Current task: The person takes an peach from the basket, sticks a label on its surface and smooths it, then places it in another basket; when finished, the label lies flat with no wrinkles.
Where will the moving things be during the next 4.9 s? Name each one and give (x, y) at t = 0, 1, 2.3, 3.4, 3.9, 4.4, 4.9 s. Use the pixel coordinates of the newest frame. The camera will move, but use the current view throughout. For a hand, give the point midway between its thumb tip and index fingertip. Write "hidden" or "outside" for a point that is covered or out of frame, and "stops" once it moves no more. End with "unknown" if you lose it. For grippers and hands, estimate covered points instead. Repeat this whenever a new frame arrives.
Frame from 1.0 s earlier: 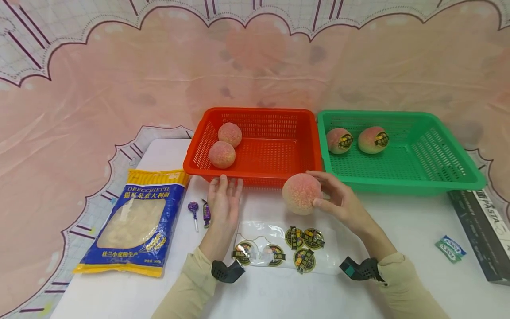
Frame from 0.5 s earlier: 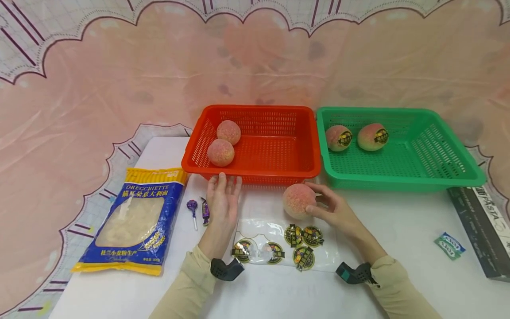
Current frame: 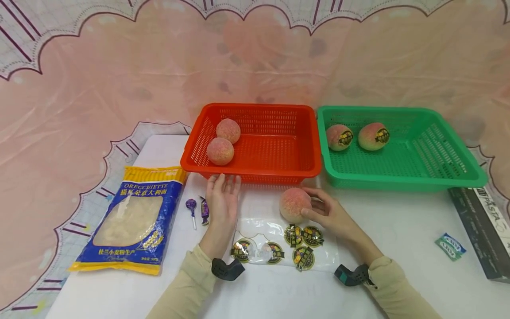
round black and yellow label: (312, 236) (315, 242) (298, 215) stops
left hand: (217, 173) (262, 229) (280, 197) (286, 201) (289, 203) stops
right hand: (297, 200) (311, 233) (297, 212) (308, 203) (291, 200) (289, 198) (285, 198)

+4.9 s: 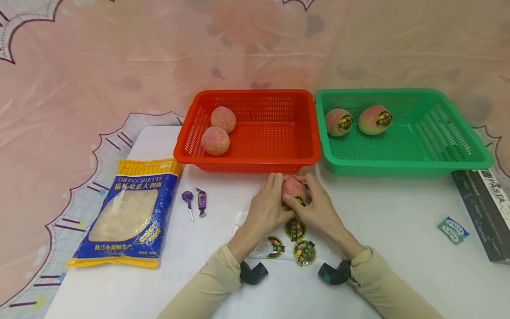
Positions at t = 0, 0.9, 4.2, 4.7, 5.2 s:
pink peach: (293, 191) (291, 192) (353, 148) stops
round black and yellow label: (293, 203) (291, 203) (357, 153) stops
left hand: (288, 195) (288, 193) (345, 132) (358, 124) (297, 177)
right hand: (284, 188) (292, 194) (440, 161) (437, 161) (458, 170)

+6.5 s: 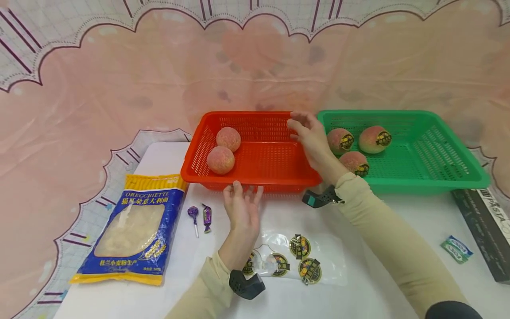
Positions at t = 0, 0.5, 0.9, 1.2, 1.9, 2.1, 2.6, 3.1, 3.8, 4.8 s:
pink peach: (229, 139) (229, 139) (229, 139) (227, 138) (230, 135) (231, 130) (245, 125) (285, 144) (312, 184) (307, 209)
left hand: (231, 181) (231, 179) (233, 180) (233, 180) (234, 180) (234, 181) (236, 180) (238, 179) (240, 178) (291, 203)
right hand: (284, 117) (245, 117) (233, 127) (227, 131) (227, 126) (226, 120) (240, 114) (283, 131) (313, 173) (304, 198)

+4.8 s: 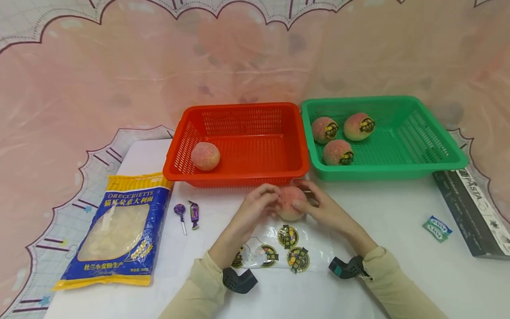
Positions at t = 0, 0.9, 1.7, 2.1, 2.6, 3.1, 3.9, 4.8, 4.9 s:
round black and yellow label: (288, 237) (279, 228) (288, 203) (292, 209) (294, 206) (292, 204) (294, 206) stops
left hand: (275, 198) (266, 225) (281, 195) (286, 195) stops
right hand: (288, 192) (300, 190) (294, 207) (298, 207) (290, 196) (289, 192) (291, 191) (291, 201) (291, 201)

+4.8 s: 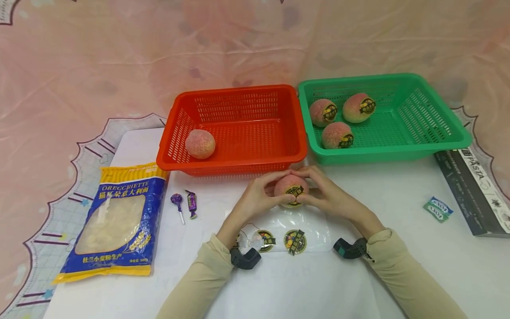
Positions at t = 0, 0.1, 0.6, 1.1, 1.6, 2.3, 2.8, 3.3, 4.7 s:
pink peach: (291, 191) (291, 190) (290, 190) (292, 190) (292, 190) (291, 190) (307, 195) (349, 143) (375, 128)
round black and yellow label: (293, 194) (294, 193) (293, 193) (293, 193) (291, 195) (293, 192) (307, 198) (350, 142) (381, 127)
left hand: (286, 184) (286, 184) (288, 186) (290, 187) (291, 188) (291, 186) (303, 185) (343, 132) (370, 116)
right hand: (289, 188) (289, 189) (288, 190) (289, 184) (288, 182) (345, 159) (423, 142) stops

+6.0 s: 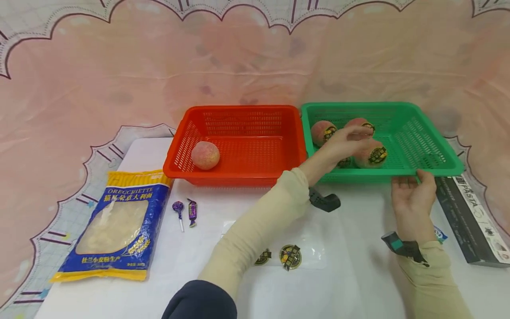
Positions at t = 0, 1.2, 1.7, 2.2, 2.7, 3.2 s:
left hand: (366, 137) (203, 180) (191, 177) stops

